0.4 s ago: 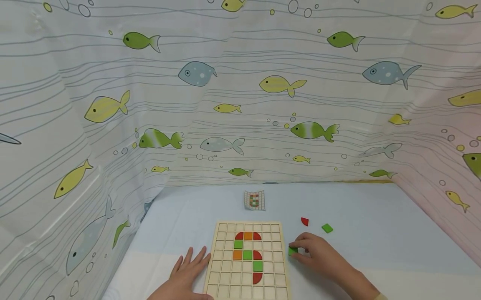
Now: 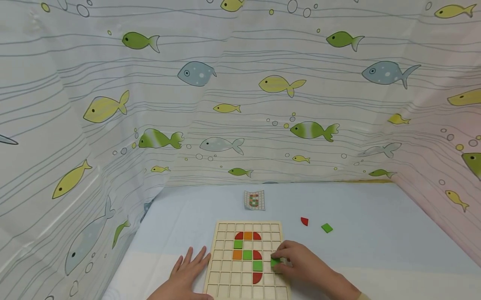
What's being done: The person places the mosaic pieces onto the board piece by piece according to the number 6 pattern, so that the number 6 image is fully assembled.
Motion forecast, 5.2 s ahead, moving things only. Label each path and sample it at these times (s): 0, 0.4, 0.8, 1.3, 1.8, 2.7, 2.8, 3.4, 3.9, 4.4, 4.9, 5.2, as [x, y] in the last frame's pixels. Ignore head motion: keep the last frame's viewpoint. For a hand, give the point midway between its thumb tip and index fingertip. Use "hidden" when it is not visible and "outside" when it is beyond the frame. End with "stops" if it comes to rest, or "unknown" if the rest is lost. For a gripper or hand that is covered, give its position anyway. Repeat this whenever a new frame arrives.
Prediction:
green square tile: [275, 263] [262, 269] [253, 274] [247, 278] stops
right hand: [268, 266] [255, 273] [245, 278] [239, 283] [238, 283] [240, 282] [240, 281] [254, 263] [271, 244] [285, 232] [299, 224] [301, 225]

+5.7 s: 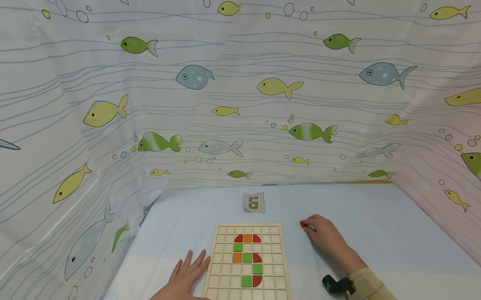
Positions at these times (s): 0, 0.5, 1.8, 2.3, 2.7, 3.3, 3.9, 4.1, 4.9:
red quarter-circle tile: [304, 224] [299, 225] [267, 249] [253, 262] [241, 273] [236, 281] stops
right hand: [300, 228] [296, 228] [262, 254] [247, 266] [235, 279] [230, 287] [229, 287] [230, 287] [232, 284]

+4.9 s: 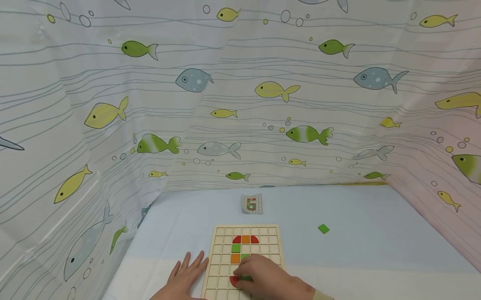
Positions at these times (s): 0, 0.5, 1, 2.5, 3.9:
green square tile: [323, 228] [323, 228] [323, 228] [324, 227] [313, 227]
right hand: [230, 284] [248, 262] [270, 247] [315, 228] [309, 230]

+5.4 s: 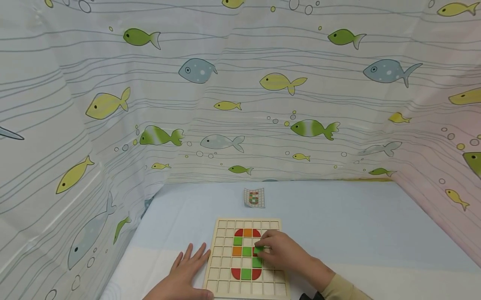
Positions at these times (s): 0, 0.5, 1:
green square tile: [259, 249] [243, 261] [237, 262]
right hand: [252, 254] [236, 265] [231, 268]

